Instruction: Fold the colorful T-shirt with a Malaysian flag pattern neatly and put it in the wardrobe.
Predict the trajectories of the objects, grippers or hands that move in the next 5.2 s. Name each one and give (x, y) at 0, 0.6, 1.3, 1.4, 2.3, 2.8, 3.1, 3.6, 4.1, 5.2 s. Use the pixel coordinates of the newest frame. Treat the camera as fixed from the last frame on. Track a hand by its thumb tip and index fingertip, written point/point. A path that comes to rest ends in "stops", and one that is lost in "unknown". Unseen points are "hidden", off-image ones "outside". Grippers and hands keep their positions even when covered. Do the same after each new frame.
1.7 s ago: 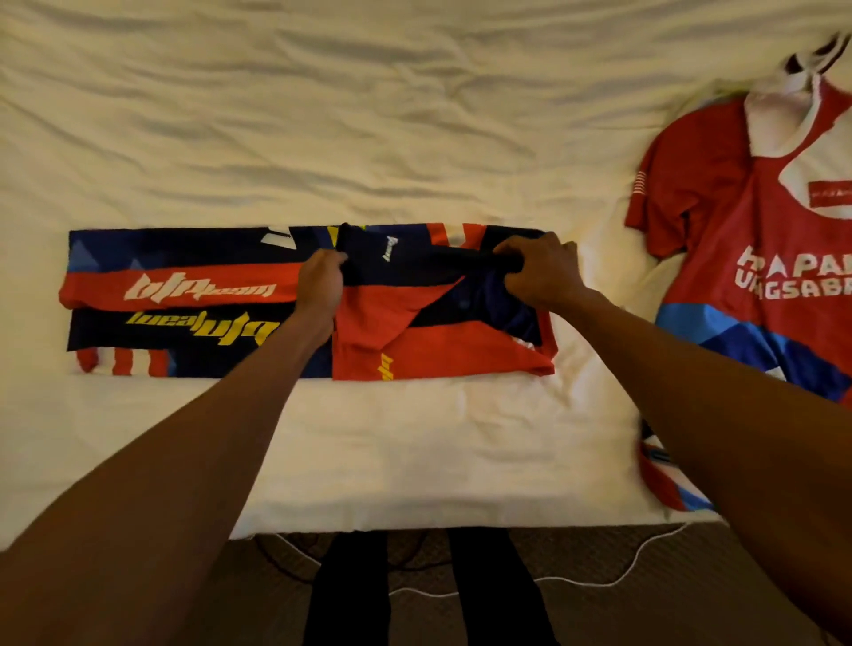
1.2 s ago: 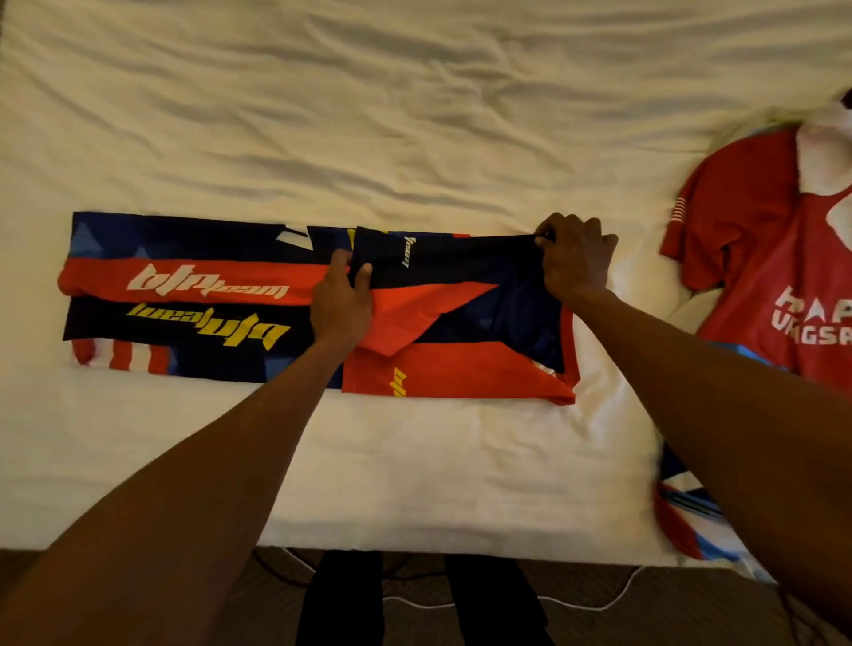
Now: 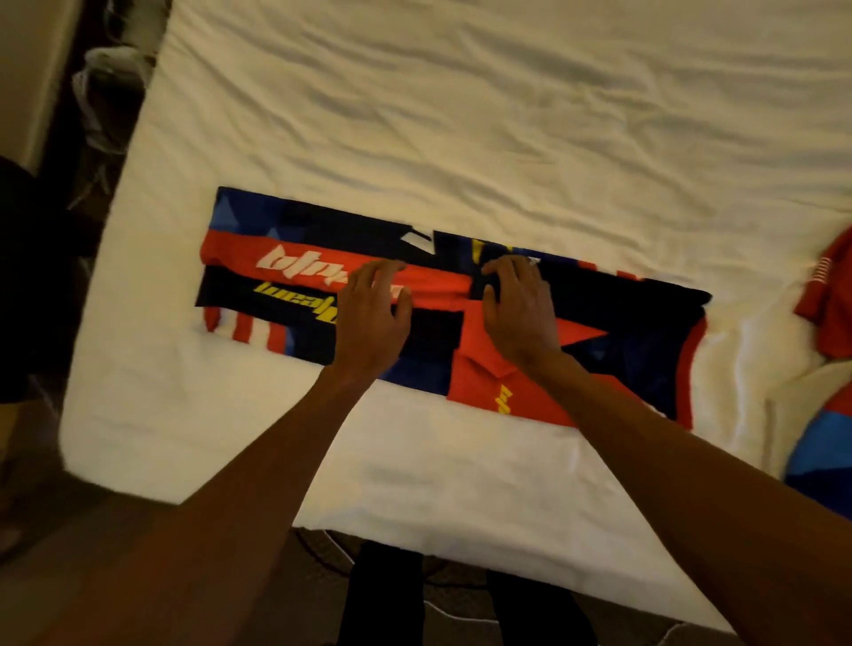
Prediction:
Malaysian flag pattern T-shirt: (450, 312) (372, 337) (389, 316) (393, 318) (537, 341) (563, 339) (571, 338) (564, 336) (573, 337) (569, 254)
left hand: (406, 288)/(400, 265) (222, 295)/(198, 288) (198, 291)/(201, 295) (196, 284)/(202, 291) (623, 371)/(589, 392) (702, 411)/(685, 416) (728, 443)/(691, 424) (666, 453)/(673, 424) (675, 409)/(671, 396) (382, 60)/(414, 85)
right hand: (493, 290)/(489, 274) (209, 246)/(176, 233) (229, 247)/(237, 224) (229, 245)/(249, 221) (645, 313)/(631, 305) (740, 323)/(688, 313) (742, 339)/(690, 317) (704, 354)/(679, 298) (698, 355)/(681, 313) outside/(841, 57)

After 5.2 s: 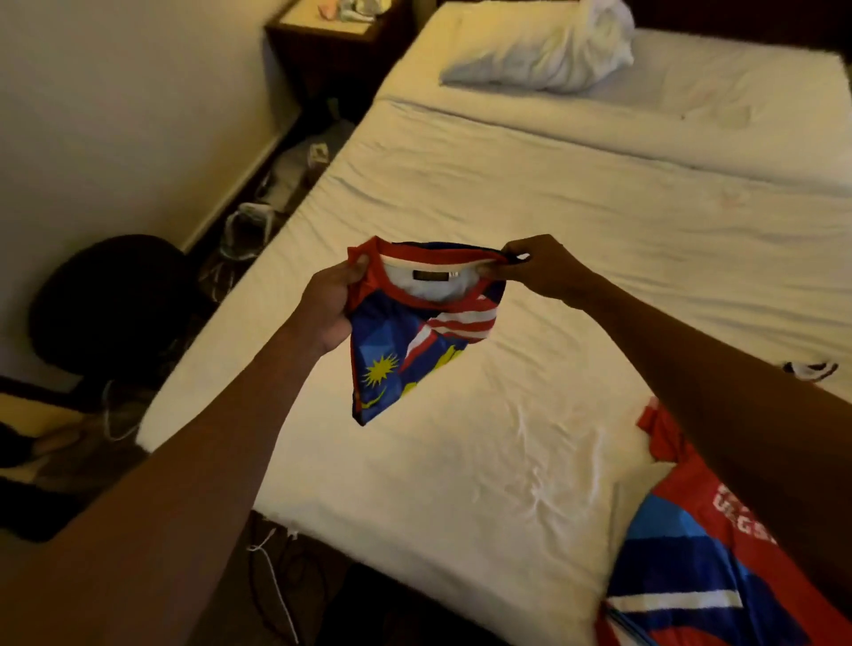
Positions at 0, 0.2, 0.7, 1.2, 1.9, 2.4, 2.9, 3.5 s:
Malaysian flag pattern T-shirt: (419, 320) (336, 294) outside outside outside outside outside outside
left hand: (367, 260)/(382, 264) (246, 239)/(269, 237) outside outside outside outside outside outside
right hand: (484, 267)/(500, 277) (375, 194)/(386, 204) outside outside outside outside outside outside

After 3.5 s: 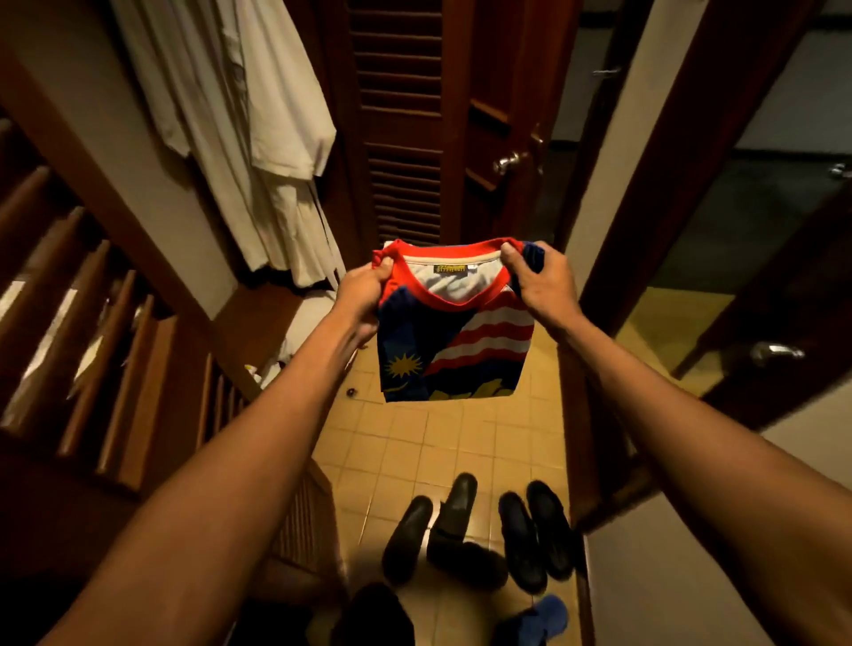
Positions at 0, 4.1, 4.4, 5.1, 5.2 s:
Malaysian flag pattern T-shirt: (453, 324) (204, 345) (204, 345) hidden hidden
left hand: (391, 266)/(403, 271) (241, 333)/(236, 340) (275, 324)/(261, 334) (349, 590)/(346, 614) outside

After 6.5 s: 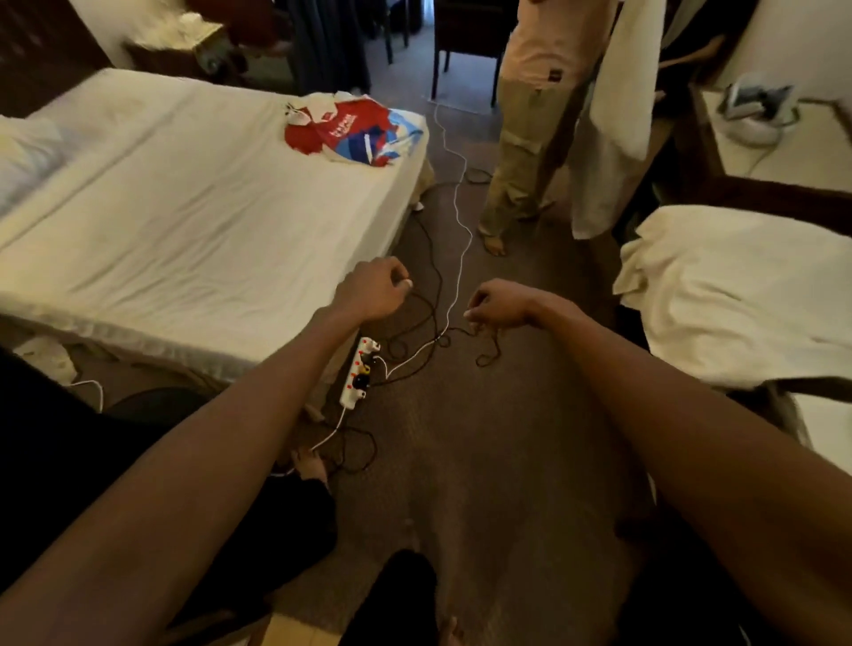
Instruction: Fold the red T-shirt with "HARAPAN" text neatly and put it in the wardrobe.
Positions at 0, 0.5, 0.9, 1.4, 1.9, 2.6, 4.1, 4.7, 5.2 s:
red HARAPAN T-shirt: (351, 131) (351, 131) (351, 131) (351, 131) (351, 131) (360, 146) (290, 53) (198, 41) (170, 123)
left hand: (409, 283)/(407, 283) (391, 128)/(388, 130) (363, 89)/(362, 93) (341, 57)/(339, 61) (322, 33)/(321, 37) (301, 97)/(293, 100) outside/(208, 2) outside outside/(65, 44)
right hand: (467, 313)/(470, 319) (426, 142)/(428, 143) (404, 95)/(404, 98) (377, 57)/(377, 58) (359, 42)/(363, 46) (316, 85)/(317, 86) outside outside outside/(88, 12)

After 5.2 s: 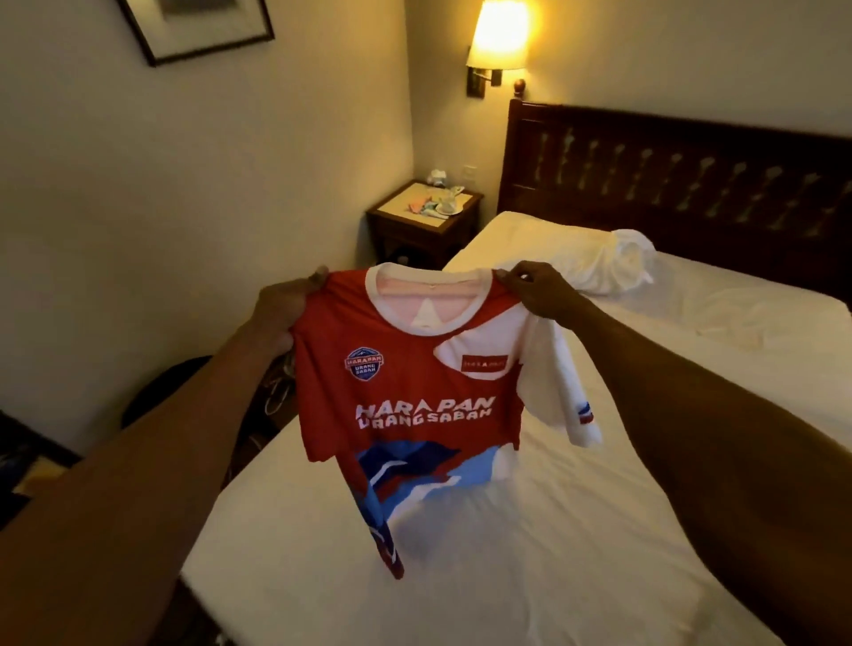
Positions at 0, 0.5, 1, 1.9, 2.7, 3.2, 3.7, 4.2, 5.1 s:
red HARAPAN T-shirt: (419, 406) (300, 338) (345, 447) (418, 550) (416, 549) (424, 556) (420, 556) (417, 562) (434, 569)
left hand: (335, 264)/(326, 288) (189, 238)/(189, 256) (314, 446)/(326, 461) outside/(489, 642) outside/(380, 642) outside outside (410, 599)/(414, 594) (544, 466)/(536, 455)
right hand: (496, 269)/(504, 287) (354, 201)/(368, 224) (445, 392)/(459, 412) (569, 613)/(576, 611) outside outside outside outside (587, 547)/(587, 557)

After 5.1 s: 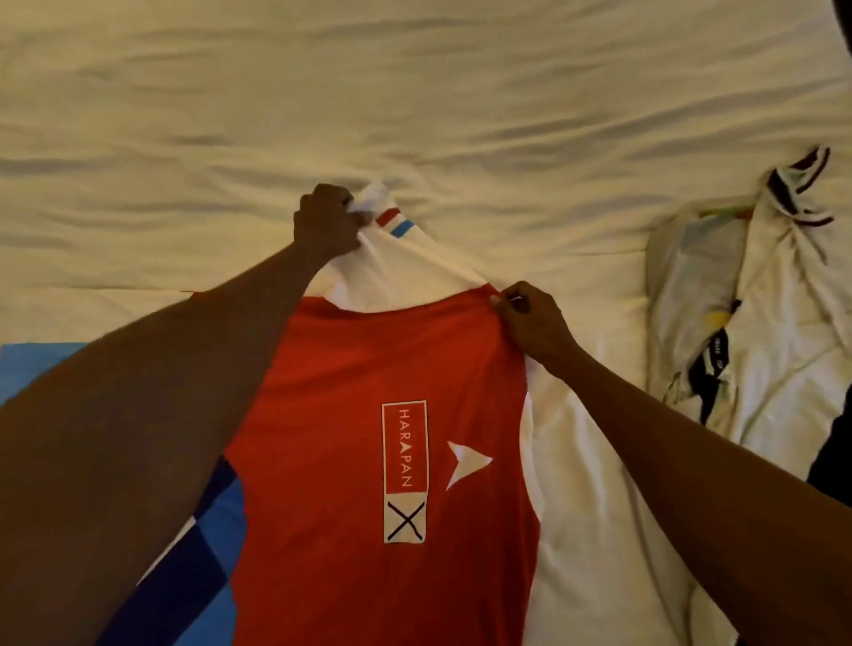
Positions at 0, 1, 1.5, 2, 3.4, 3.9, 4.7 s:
red HARAPAN T-shirt: (313, 459) (309, 441) (385, 478) (377, 474) (242, 469) (295, 448) (307, 433)
left hand: (370, 214)/(349, 207) (512, 361)/(523, 337) (530, 313)/(534, 301) (542, 327)/(565, 293) (42, 604)/(0, 614) (65, 288)/(29, 279) (213, 288)/(208, 253)
right hand: (491, 295)/(496, 306) (563, 429)/(560, 485) (560, 520)/(557, 524) (585, 502)/(623, 491) (113, 468)/(118, 460) (222, 276)/(231, 246) (342, 235)/(346, 226)

